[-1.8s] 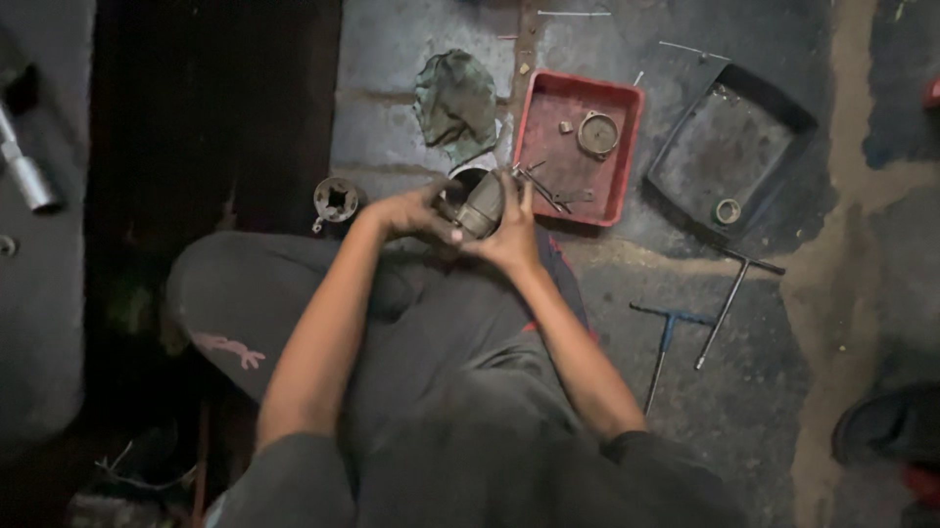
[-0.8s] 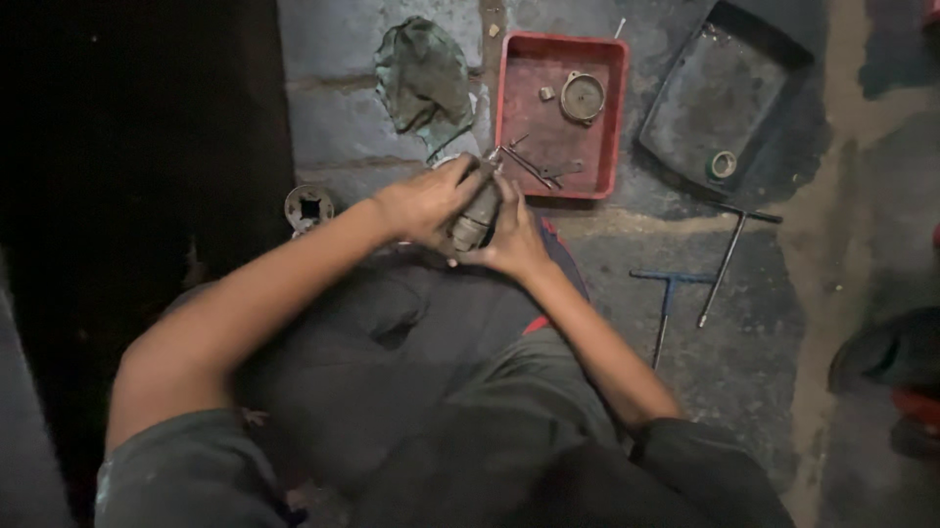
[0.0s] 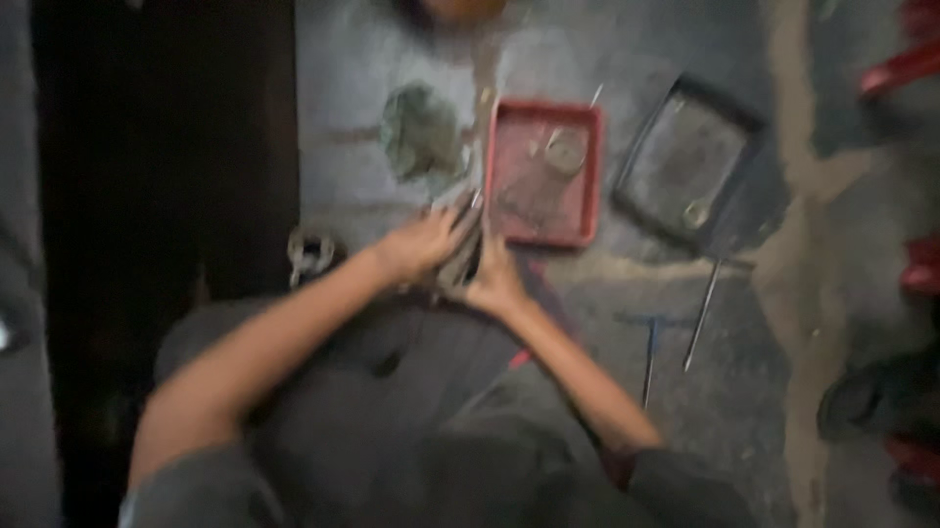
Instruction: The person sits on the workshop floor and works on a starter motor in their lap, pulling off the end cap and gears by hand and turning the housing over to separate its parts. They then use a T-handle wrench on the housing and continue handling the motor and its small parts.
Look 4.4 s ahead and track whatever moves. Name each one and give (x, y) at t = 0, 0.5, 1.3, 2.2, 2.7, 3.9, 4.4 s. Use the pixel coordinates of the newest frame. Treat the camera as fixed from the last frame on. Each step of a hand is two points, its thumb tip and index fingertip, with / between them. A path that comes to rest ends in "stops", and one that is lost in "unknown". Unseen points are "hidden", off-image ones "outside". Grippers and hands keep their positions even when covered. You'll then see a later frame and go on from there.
grey metal starter motor: (461, 257) (452, 241) (457, 239) (455, 252) (459, 255) (456, 245) (453, 229)
left hand: (434, 279)/(476, 204) (445, 269)/(445, 182) (465, 267)/(419, 194) (467, 237)/(422, 179) (472, 253)/(451, 205) (474, 267)/(425, 193) (462, 244)/(391, 191)
right hand: (441, 285)/(485, 209) (453, 263)/(464, 185) (461, 287)/(478, 225) (454, 289)/(476, 234) (466, 299)/(480, 241) (454, 295)/(483, 235) (492, 262)/(479, 205)

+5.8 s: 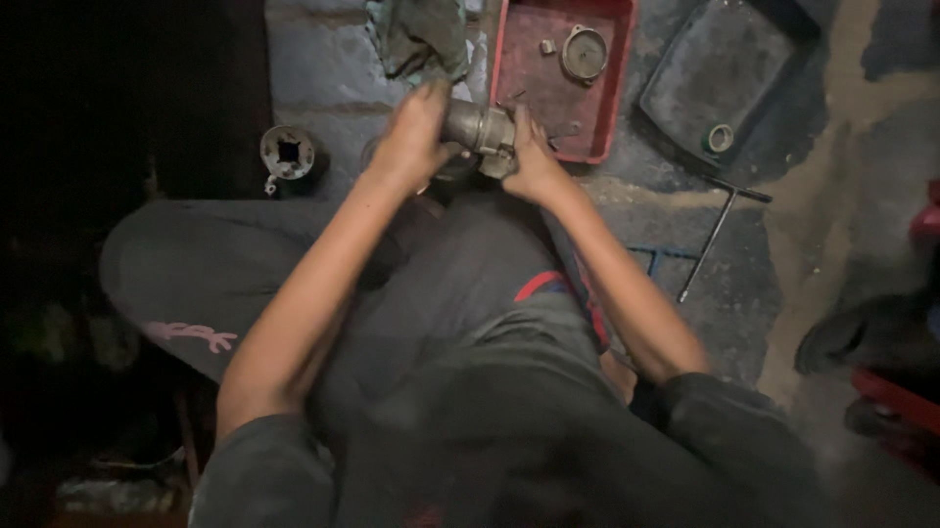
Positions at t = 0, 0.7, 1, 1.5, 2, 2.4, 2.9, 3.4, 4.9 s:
grey metal starter motor: (473, 129) (508, 137) (500, 139) (484, 144) (473, 146) (484, 144) (479, 142) (481, 142) (487, 141)
left hand: (459, 152)/(444, 83) (495, 137)/(516, 85) (499, 172)/(507, 124) (477, 183)/(508, 121) (466, 179)/(489, 126) (460, 174)/(484, 124) (463, 170)/(488, 121) (466, 168)/(491, 122) (476, 165)/(499, 109)
right hand: (499, 173)/(515, 100) (516, 164)/(537, 83) (504, 168)/(514, 94) (495, 173)/(496, 108) (492, 172)/(493, 100) (515, 179)/(527, 153) (505, 142)/(514, 126) (505, 137)/(509, 128) (509, 129)/(520, 132)

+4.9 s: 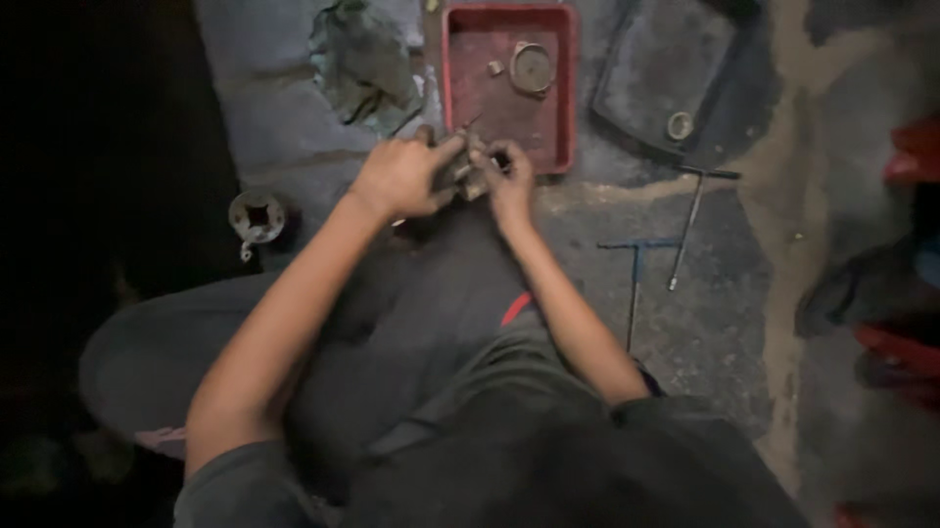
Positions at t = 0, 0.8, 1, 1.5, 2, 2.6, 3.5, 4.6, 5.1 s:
blue T-handle wrench: (634, 282) (634, 282) (634, 282) (634, 282) (634, 282) (634, 282) (634, 282) (624, 269) (713, 172)
left hand: (446, 195)/(459, 137) (447, 190)/(458, 135) (448, 190)/(458, 132) (453, 183)/(459, 128) (455, 186)/(461, 131) (460, 190)/(466, 133) (458, 194)/(462, 138) (421, 210)/(427, 162) (425, 202)/(429, 150)
right hand: (473, 152)/(485, 153) (471, 144)/(483, 149) (468, 147)/(482, 150) (473, 147)/(485, 145) (477, 140)/(487, 142) (483, 150)/(485, 144) (479, 156)/(485, 147) (616, 261)/(630, 257) (700, 176)/(719, 166)

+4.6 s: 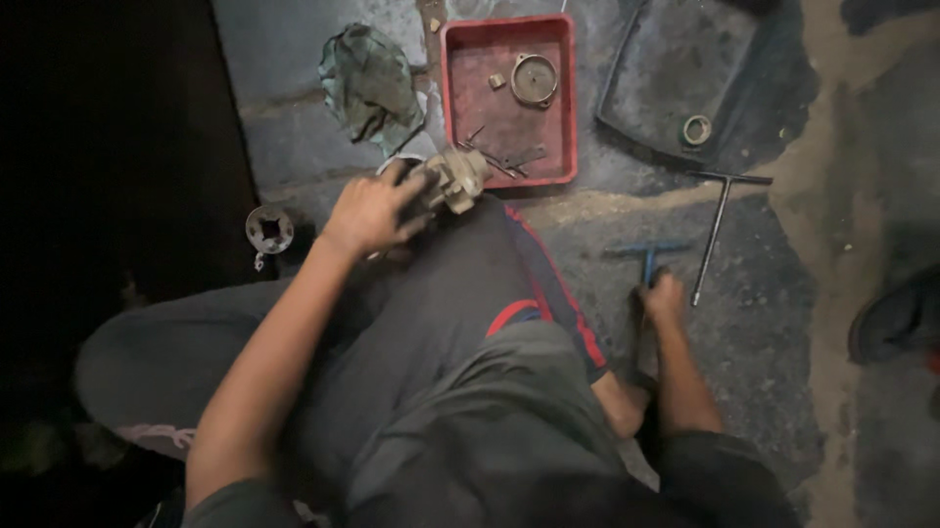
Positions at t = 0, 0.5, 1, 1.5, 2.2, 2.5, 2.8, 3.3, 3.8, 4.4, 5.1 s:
grey metal starter motor: (438, 186) (443, 176) (443, 179) (447, 184) (455, 186) (455, 186) (458, 185) (455, 183) stops
blue T-handle wrench: (646, 283) (707, 171) (662, 131) (640, 91) (639, 106) (643, 119) (637, 107) (629, 114) (637, 112) (669, 133) (618, 232)
left hand: (423, 223)/(428, 175) (427, 215)/(430, 163) (433, 214)/(439, 162) (434, 225)/(443, 180) (439, 230)/(454, 188) (437, 228)/(451, 184) (437, 226)/(449, 182) (440, 225)/(449, 173) (437, 224)/(448, 171) (434, 222)/(443, 169) (429, 223)/(441, 168)
right hand: (642, 275)/(658, 270) (708, 180)/(731, 169) (671, 130)/(688, 119) (647, 83)/(651, 79) (646, 107)/(652, 101) (649, 96)/(652, 91) (652, 98)/(652, 91) (651, 113)/(640, 104) (649, 95)/(643, 92) (704, 104)/(699, 113) (606, 226)/(620, 227)

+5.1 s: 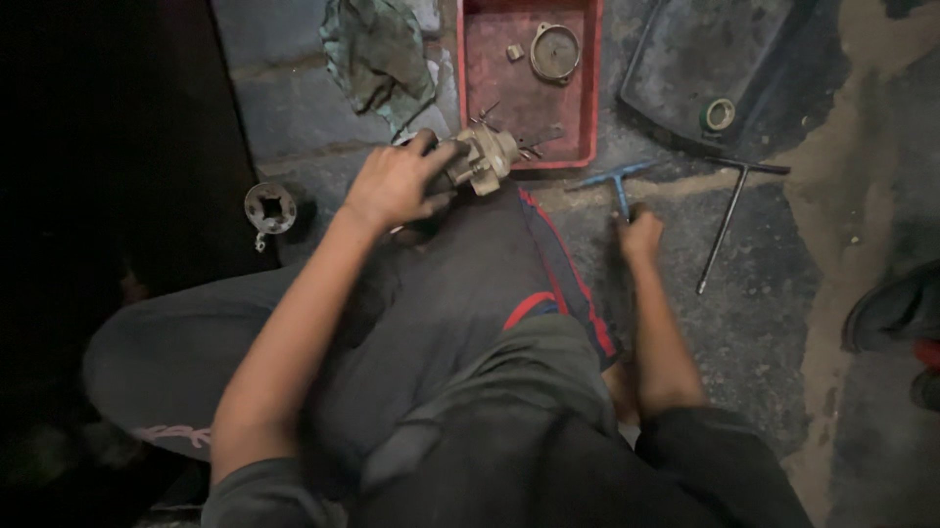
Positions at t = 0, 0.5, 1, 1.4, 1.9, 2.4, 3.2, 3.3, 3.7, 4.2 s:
grey metal starter motor: (463, 164) (465, 161) (463, 161) (428, 149) (406, 153) (407, 155) (407, 152) (408, 153) (401, 155) (395, 155)
blue T-handle wrench: (626, 214) (602, 222) stops
left hand: (440, 204)/(454, 147) (447, 200)/(459, 141) (450, 201)/(467, 136) (418, 192)/(429, 125) (394, 190)/(373, 112) (392, 180)/(387, 134) (389, 191)/(378, 123) (389, 190)/(376, 116) (378, 196)/(372, 137) (373, 196)/(354, 152)
right hand: (613, 206)/(626, 208) (533, 201)/(559, 137) (476, 174)/(486, 118) (442, 164)/(448, 110) (430, 164)/(433, 118) (430, 169)/(436, 119) (432, 175)/(437, 111) (433, 176)/(439, 112) (424, 177)/(439, 115) (427, 180)/(436, 121)

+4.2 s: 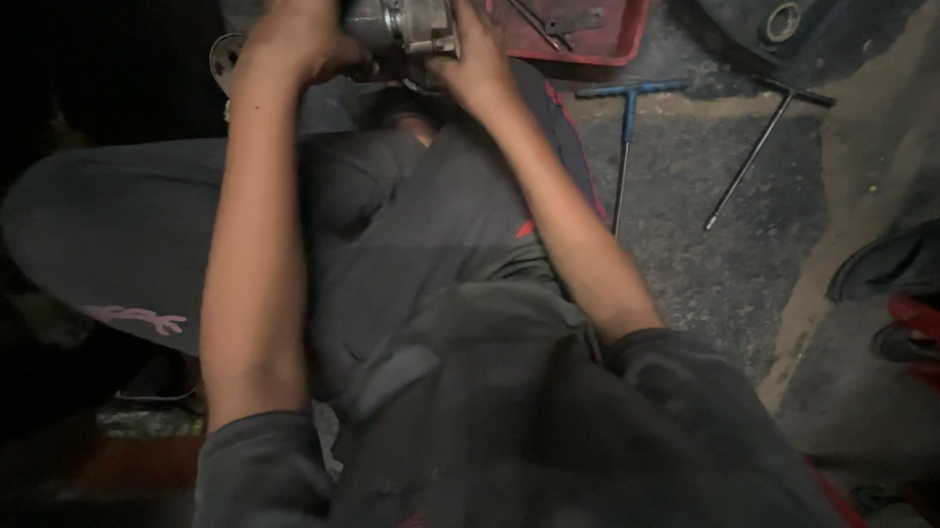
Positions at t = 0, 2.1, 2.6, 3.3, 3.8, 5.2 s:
grey metal starter motor: (397, 21) (398, 44) (408, 42) (428, 49) stops
blue T-handle wrench: (627, 138) (627, 138) (627, 138) (622, 152) (876, 74) (663, 20)
left hand: (368, 69)/(348, 7) (388, 60)/(423, 29) (382, 58)/(425, 32) (381, 82)/(426, 34) (386, 75)/(440, 24) (405, 71)/(443, 15)
right hand: (431, 61)/outside (419, 84)/(435, 25) (406, 78)/outside (603, 142)/(635, 136) (836, 88)/(864, 70) (646, 17)/(643, 17)

